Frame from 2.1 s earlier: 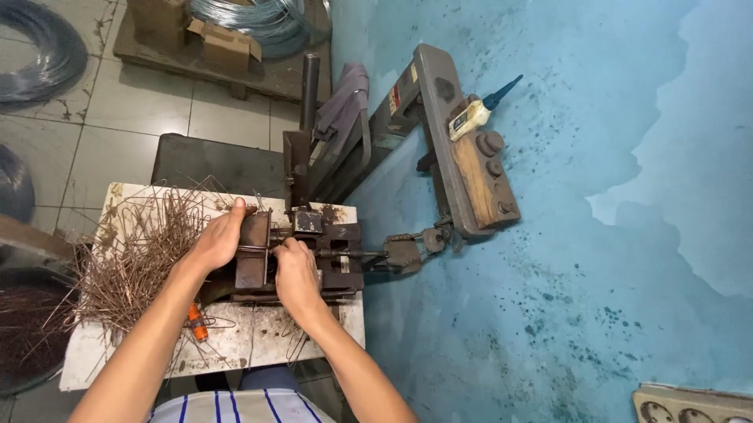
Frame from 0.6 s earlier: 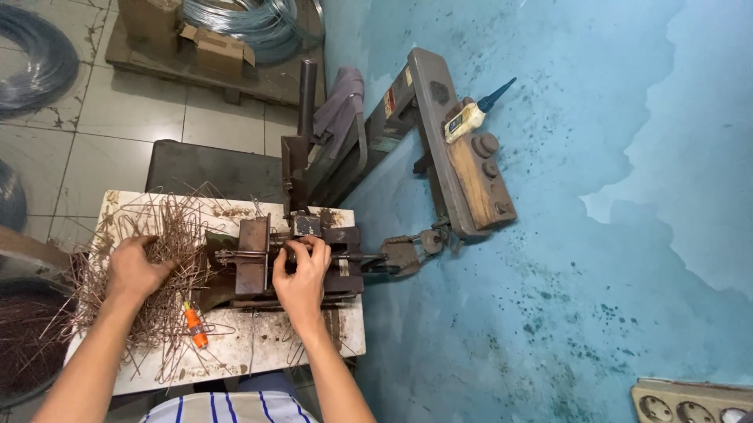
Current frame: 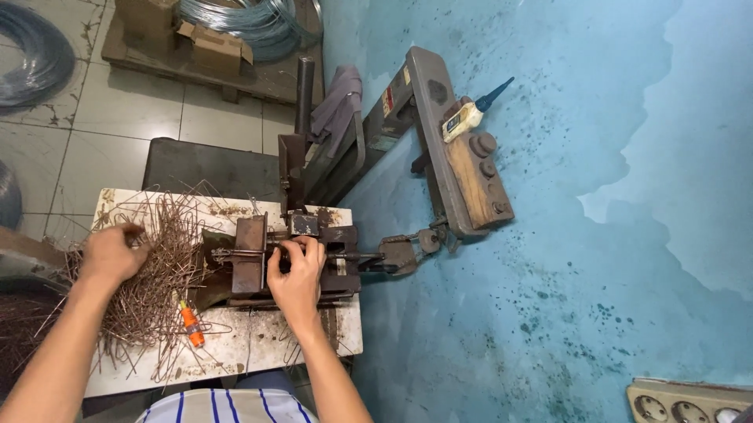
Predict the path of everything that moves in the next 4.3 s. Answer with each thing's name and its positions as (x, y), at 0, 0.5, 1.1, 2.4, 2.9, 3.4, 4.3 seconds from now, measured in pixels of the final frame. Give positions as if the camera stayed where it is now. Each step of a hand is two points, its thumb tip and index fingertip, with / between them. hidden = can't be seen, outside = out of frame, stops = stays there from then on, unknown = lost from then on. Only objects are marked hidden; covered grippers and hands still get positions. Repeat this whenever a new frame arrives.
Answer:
hairpin-bent copper wire: hidden hidden hidden (288, 242) (274, 251) (274, 253) (267, 254)
left hand: (156, 246)/(146, 231) (185, 260)/(171, 233) (152, 249)/(153, 242) (227, 264)/(219, 251) (227, 278)/(225, 257) (253, 287)/(260, 252) (247, 285)/(258, 250)
right hand: (277, 252)/(282, 243) (275, 252)/(280, 244) (275, 252)/(278, 245) (313, 255)/(310, 257) (330, 259)/(323, 257) (298, 255)/(287, 243) (303, 273)/(282, 257)

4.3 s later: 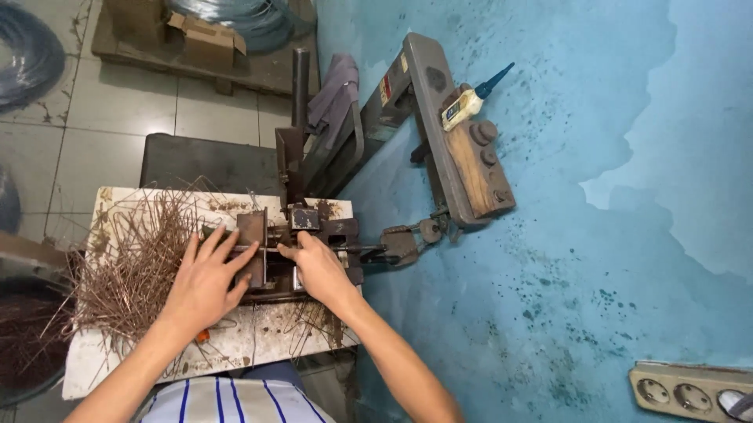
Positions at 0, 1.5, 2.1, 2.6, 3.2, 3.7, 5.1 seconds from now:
left hand: (248, 280)/(258, 245) (271, 289)/(261, 249) (267, 290)/(272, 247) (274, 288)/(275, 251) (273, 290)/(275, 254) (277, 289)/(269, 238) (283, 287)/(265, 239)
right hand: (304, 267)/(283, 252) (297, 267)/(293, 250) (281, 276)/(279, 249) (372, 239)/(387, 250) (374, 239)/(380, 241) (369, 241)/(384, 249) (350, 235)/(363, 244)

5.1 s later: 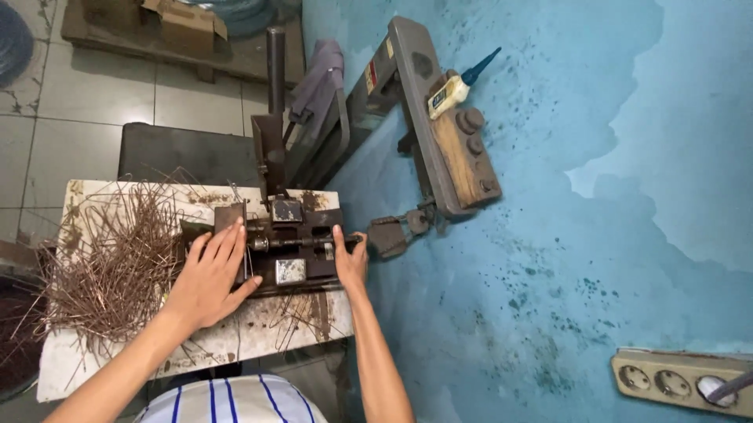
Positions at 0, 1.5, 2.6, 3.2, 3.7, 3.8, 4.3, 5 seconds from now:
hinged metal clamp lever with round handle: (272, 118) (272, 118) (272, 118) (285, 177) (296, 265) stops
metal hand crank with shaft: (351, 240) (349, 241) (350, 241) (351, 241) (354, 239) (353, 240) (351, 244) (369, 251)
left hand: (264, 282)/(245, 234) (262, 282)/(244, 233) (233, 136)/(249, 153) (289, 202)/(285, 176) (278, 288)/(285, 239) (278, 291)/(286, 240) (315, 333)/(328, 243) (314, 329)/(310, 320)
right hand: (335, 228)/(348, 236) (339, 233)/(352, 238) (339, 230)/(348, 236) (339, 232)/(345, 239) (360, 237)/(352, 233) (376, 242)/(353, 236) (335, 282)/(348, 257) (408, 284)/(408, 289)

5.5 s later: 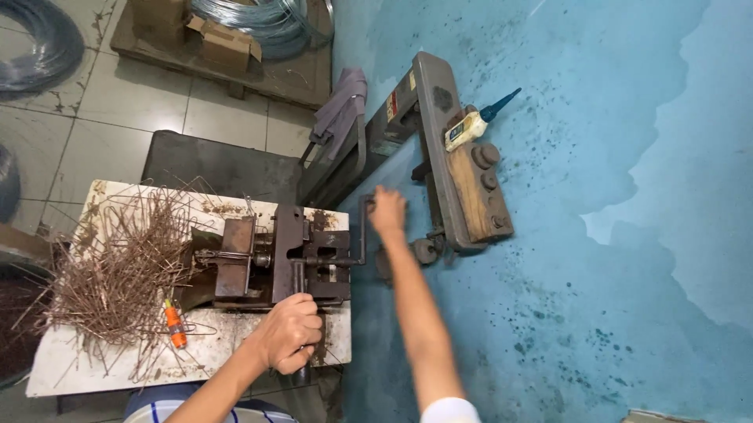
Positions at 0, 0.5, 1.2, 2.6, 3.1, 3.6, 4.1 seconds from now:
metal hand crank with shaft: (362, 242) (365, 288) (360, 265) (366, 289) (378, 243) (359, 267) (361, 286)
right hand: (373, 206)/(378, 194) (386, 328)/(384, 341) (358, 264)/(355, 248) (382, 346)/(381, 344) (404, 203)/(408, 215) (358, 266)/(356, 257) (368, 340)/(368, 329)

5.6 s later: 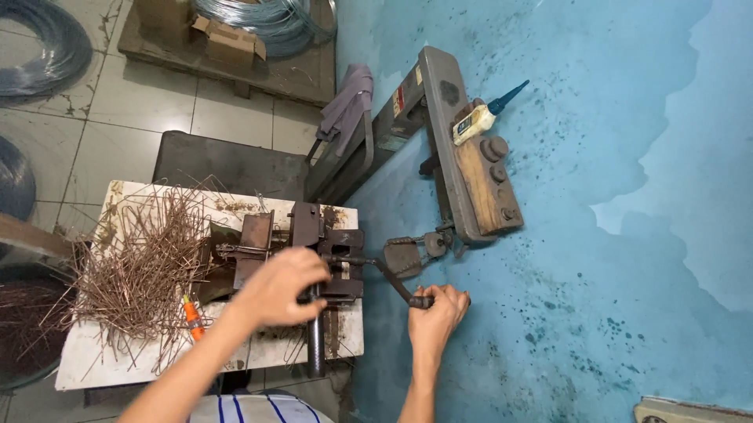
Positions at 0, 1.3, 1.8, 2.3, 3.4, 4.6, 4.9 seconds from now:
hinged metal clamp lever with round handle: (313, 287) (317, 282) (330, 228) (314, 142) (310, 137) stops
metal hand crank with shaft: (387, 274) (378, 289) (374, 267) (376, 263) stops
left hand: (326, 303)/(327, 279) (291, 301)/(313, 253) (296, 227)/(319, 218) (299, 145)/(297, 163) (297, 152)/(292, 165) (222, 218)/(212, 206) (195, 264)/(187, 236)
right hand: (425, 289)/(422, 300) (369, 331)/(380, 321) (379, 280)/(375, 273) (376, 251)/(379, 258) (375, 246)/(366, 263) (391, 252)/(385, 254) (392, 251)/(387, 253)

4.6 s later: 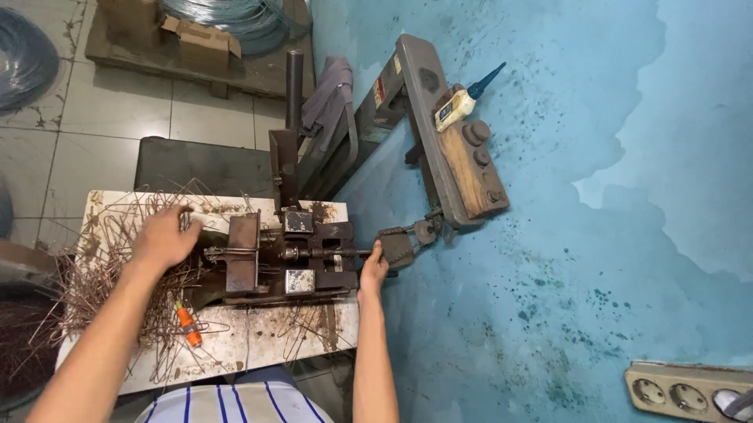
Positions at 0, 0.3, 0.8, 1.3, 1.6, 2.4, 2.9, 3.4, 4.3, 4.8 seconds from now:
hairpin-bent copper wire: hidden hidden hidden hidden hidden hidden hidden (231, 252) (265, 252) (258, 251)
left hand: (204, 222)/(193, 211) (181, 271)/(170, 243) (155, 256)/(147, 232) (184, 276)/(172, 242) (164, 269)/(167, 236) (162, 256)/(150, 231) (142, 267)/(148, 251) (182, 260)/(185, 247) (227, 261)/(230, 244) (237, 279)/(247, 257)
right hand: (380, 244)/(374, 247) (381, 243)/(377, 245) (380, 244)/(377, 247) (381, 243)/(376, 246) (380, 243)/(374, 247) (380, 244)/(375, 247) (381, 244)/(375, 248) (305, 254)/(315, 234) (309, 251)/(318, 249) (290, 254)/(289, 250)

